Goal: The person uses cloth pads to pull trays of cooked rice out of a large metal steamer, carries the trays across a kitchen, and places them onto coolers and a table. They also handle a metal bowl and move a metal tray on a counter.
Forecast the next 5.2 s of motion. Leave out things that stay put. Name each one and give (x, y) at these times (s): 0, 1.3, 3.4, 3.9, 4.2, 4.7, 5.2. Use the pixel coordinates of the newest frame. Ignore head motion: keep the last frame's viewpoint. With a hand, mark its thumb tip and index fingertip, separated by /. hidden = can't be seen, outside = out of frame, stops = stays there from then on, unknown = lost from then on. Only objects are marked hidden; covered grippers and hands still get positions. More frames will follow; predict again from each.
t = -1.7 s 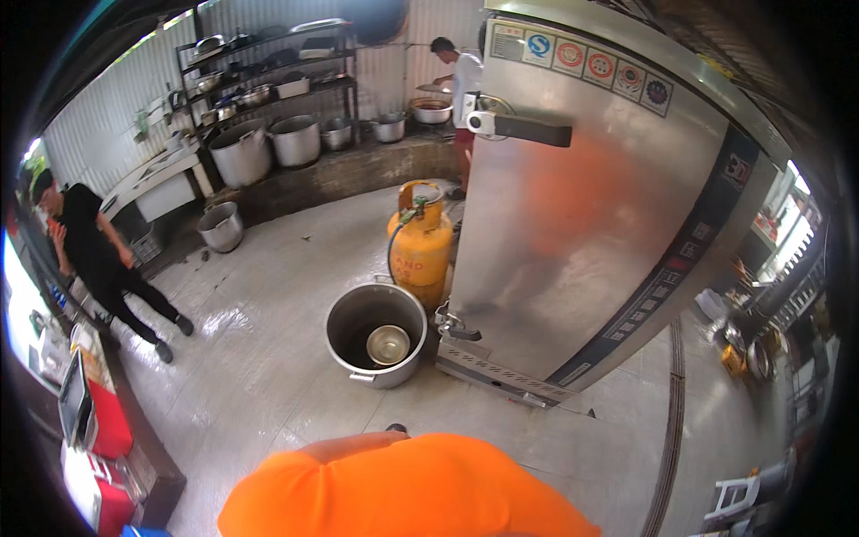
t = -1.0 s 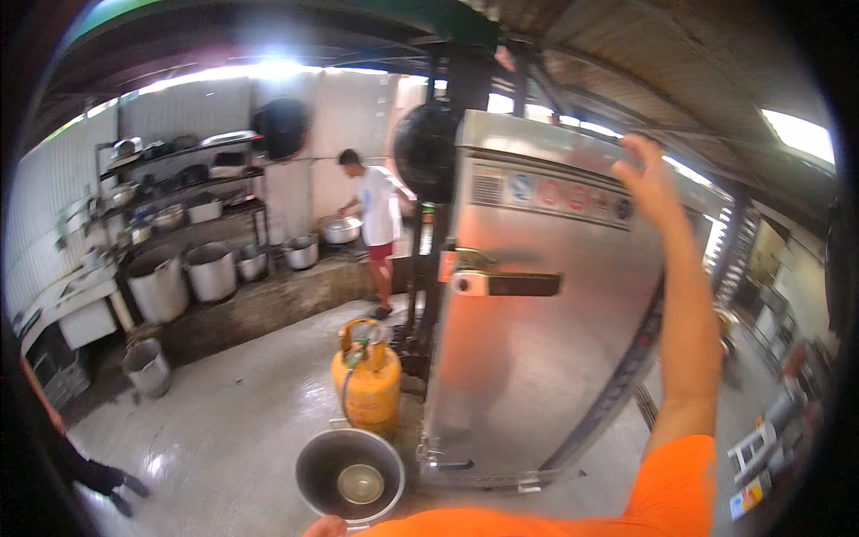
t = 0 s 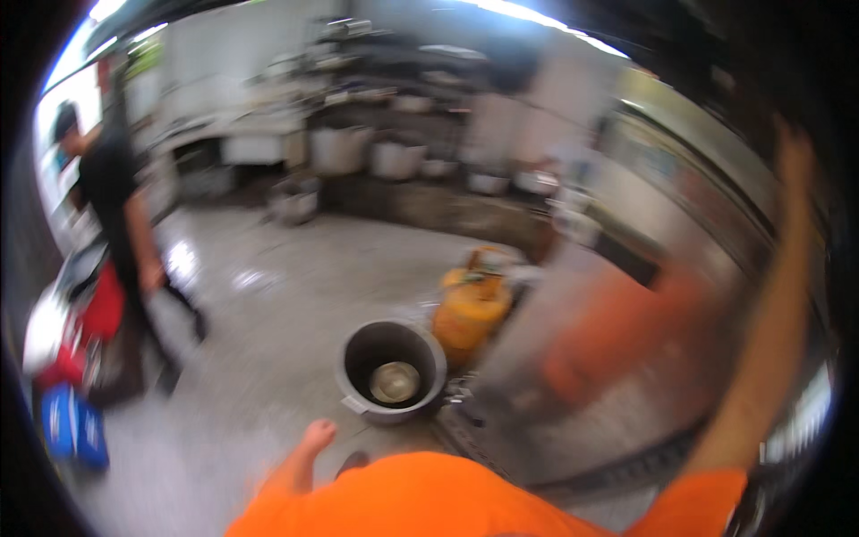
stainless steel steamer door: (624, 336) (624, 336) (610, 443) (595, 445) (582, 447) (550, 449) outside
round brown cloth pad: hidden (480, 424) (443, 447) (433, 381) (391, 341) (332, 465) (305, 465)
round brown cloth pad: hidden (496, 435) hidden hidden hidden (529, 462) hidden
left hand: (327, 426)/(327, 431) (460, 391)/(468, 384) (452, 428)/(437, 433) (426, 360)/(455, 386) (325, 351)/(427, 319) (353, 449)/(367, 466) (300, 431)/(318, 437)
right hand: (769, 108)/(788, 113) (493, 433)/(488, 413) unknown

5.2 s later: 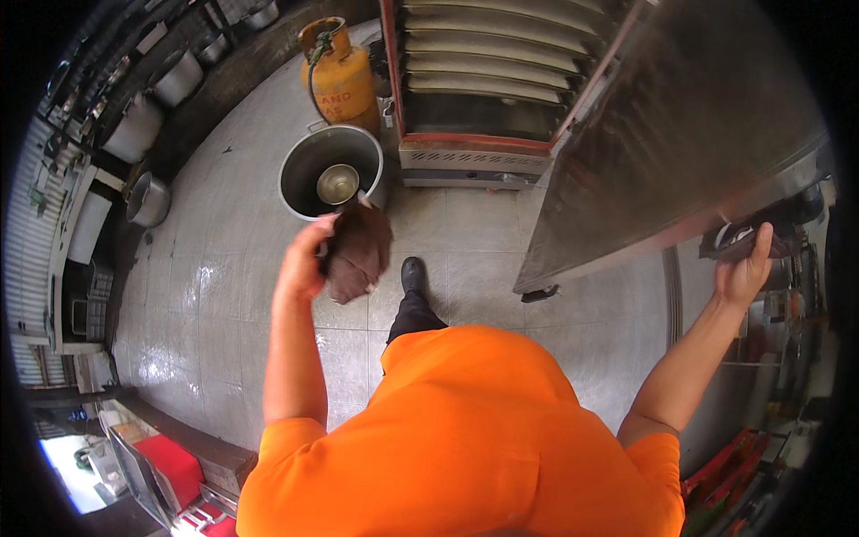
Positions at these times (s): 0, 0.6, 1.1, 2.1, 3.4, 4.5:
stainless steel steamer door: (671, 148) (711, 163) (642, 170) stops
round brown cloth pad: (357, 251) (376, 231) (398, 194) (405, 102) (391, 127) hidden
round brown cloth pad: (745, 242) (721, 271) (638, 309) (537, 114) (564, 151) (570, 306)
metal tray of cooked rice: (483, 89) (483, 89) (483, 89) (471, 105) (475, 120) (431, 345)
left hand: (320, 222)/(338, 216) (352, 210)/(383, 200) (382, 177)/(399, 177) (408, 105)/(407, 102) (395, 109)/(385, 117) (363, 402)/(360, 405)
right hand: (768, 230)/(763, 204) (748, 269)/(739, 271) (661, 306)/(649, 303) (535, 101)/(543, 114) (560, 126)/(569, 133) (554, 297)/(555, 293)

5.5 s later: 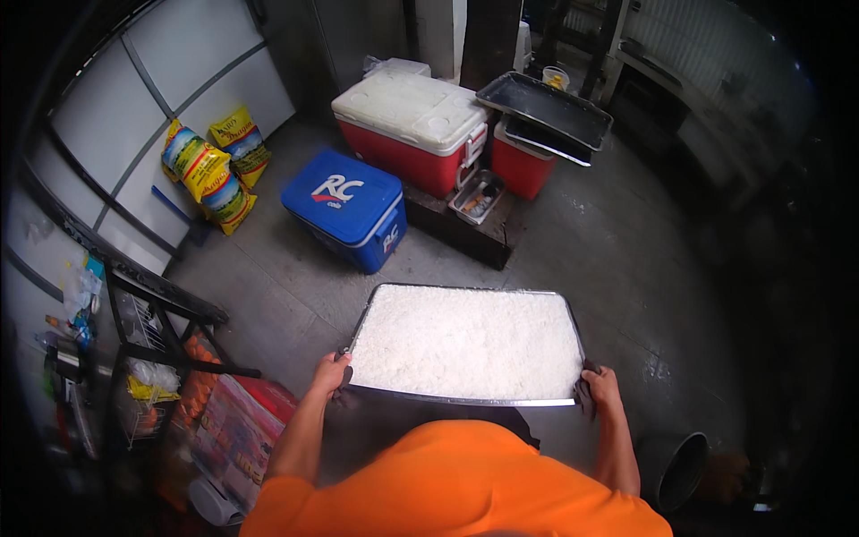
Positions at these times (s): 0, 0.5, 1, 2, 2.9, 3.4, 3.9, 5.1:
round brown cloth pad: (341, 376) (317, 279) (317, 194) (348, 197) (671, 268) (710, 460) (692, 531) outside
round brown cloth pad: (587, 389) (542, 216) (493, 171) (455, 192) (534, 477) (596, 530) outside outside
metal tray of cooked rice: (466, 344) (433, 193) (400, 136) (410, 97) stops
left hand: (348, 356)/(349, 361) (316, 255)/(319, 262) (320, 175)/(316, 185) (356, 179)/(353, 190) (685, 240)/(689, 267) (726, 448)/(711, 471) (706, 523)/(694, 534) outside
right hand: (586, 374)/(585, 376) (536, 202)/(537, 205) (488, 154)/(494, 160) (447, 177)/(457, 184) (549, 484)/(546, 476) outside/(604, 530) outside outside

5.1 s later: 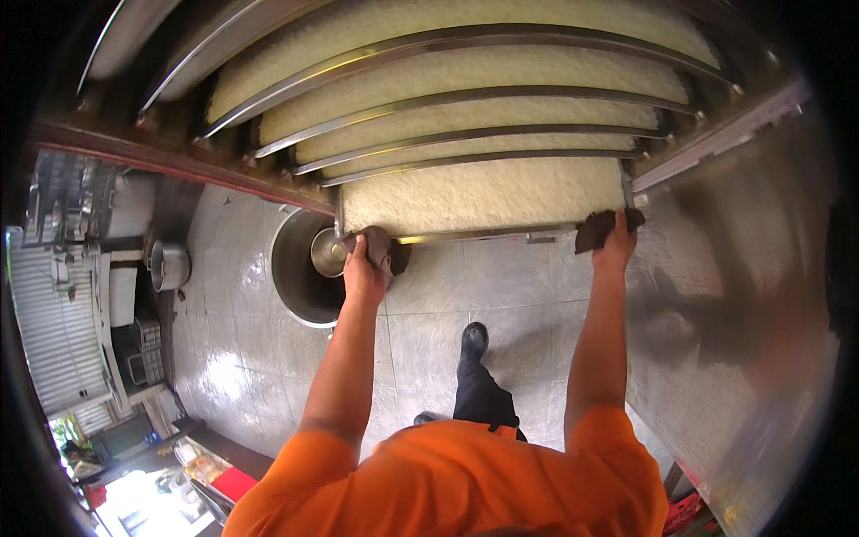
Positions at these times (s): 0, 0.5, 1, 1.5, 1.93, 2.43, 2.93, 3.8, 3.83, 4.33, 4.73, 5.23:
round brown cloth pad: (376, 250) (356, 222) (360, 379) (375, 528) outside outside outside outside outside outside outside (323, 475)
round brown cloth pad: (603, 228) (622, 228) (632, 393) (461, 421) (311, 512) (316, 524) outside outside outside outside outside (480, 530)
metal tray of cooked rice: (483, 195) (475, 199) (441, 370) (366, 493) outside outside outside outside outside outside outside hidden
left hand: (355, 236)/(365, 232) (343, 205)/(346, 211) (356, 372)/(360, 364) (368, 526)/(371, 522) outside outside outside outside outside outside (342, 534)/(347, 532) (316, 472)/(318, 470)
right hand: (618, 209)/(618, 205) (622, 191)/(632, 194) (633, 369)/(646, 350) (436, 418)/(436, 405) (302, 516)/(304, 509) (314, 529)/(312, 520) outside outside outside outside/(397, 535) outside/(469, 532) (484, 531)/(479, 525)

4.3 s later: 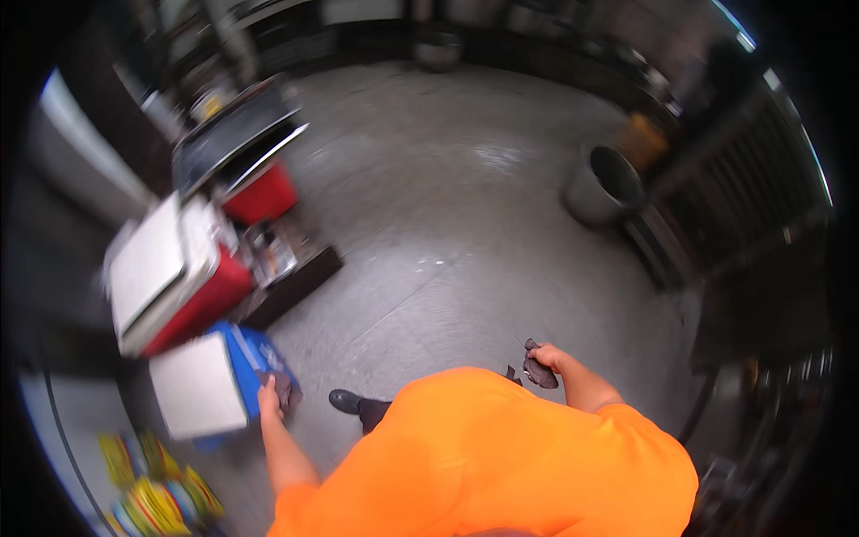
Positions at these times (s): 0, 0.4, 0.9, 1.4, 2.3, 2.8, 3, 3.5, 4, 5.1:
round brown cloth pad: (286, 393) (388, 325) (505, 237) (651, 231) (639, 202) (577, 213) (573, 215) (580, 203) (590, 196) (673, 243)
round brown cloth pad: (540, 367) (577, 406) (607, 392) (660, 287) (654, 204) (644, 241) (655, 246) (670, 236) (677, 232) (691, 297)
shiny metal bowl: (585, 181) (585, 181) (585, 181) (585, 181) (585, 181) (585, 181) (585, 181) (591, 187) (607, 182) (696, 255)
left hand: (273, 376)/(276, 375) (403, 314)/(398, 322) (507, 228)/(504, 230) (655, 225)/(652, 231) (639, 198)/(640, 200) (579, 205)/(576, 208) (572, 205)/(570, 208) (578, 190)/(572, 193) (590, 194)/(592, 194) (680, 241)/(676, 243)
right hand: (528, 353)/(528, 352) (585, 401)/(579, 403) (616, 390)/(605, 389) (673, 287)/(664, 277) (655, 199)/(651, 202) (642, 237)/(640, 244) (653, 244)/(651, 251) (670, 233)/(669, 241) (676, 229)/(676, 235) (696, 293)/(691, 292)

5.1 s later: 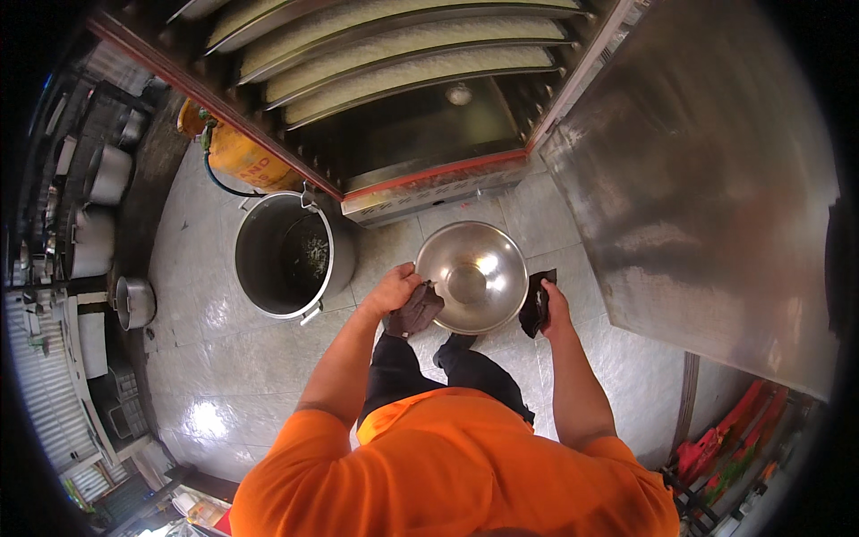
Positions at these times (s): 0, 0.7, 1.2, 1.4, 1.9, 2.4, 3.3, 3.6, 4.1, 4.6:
round brown cloth pad: (413, 310) (354, 266) (401, 258) (383, 218) (371, 146) hidden hidden (396, 162) (383, 184) (301, 301)
round brown cloth pad: (536, 303) (507, 299) (483, 283) (479, 266) (489, 362) (481, 391) (480, 390) (485, 398) (501, 418) (503, 422)
shiny metal bowl: (470, 277) (464, 262) (441, 250) (428, 214) (382, 135) (405, 142) (417, 148) (421, 142) (409, 150) (312, 266)
left hand: (420, 278)/(420, 277) (348, 244)/(366, 248) (402, 245)/(404, 245) (387, 206)/(389, 202) (364, 124)/(346, 125) (382, 124)/(367, 120) (393, 131)/(388, 135) (393, 155)/(386, 150) (377, 173)/(371, 175) (288, 294)/(290, 289)
right hand: (541, 279)/(531, 283) (506, 283)/(518, 277) (483, 264)/(494, 262) (485, 245)/(492, 249) (493, 343)/(497, 349) (485, 374)/(487, 379) (483, 375)/(484, 376) (487, 382)/(487, 384) (502, 404)/(502, 402) (501, 406)/(504, 403)

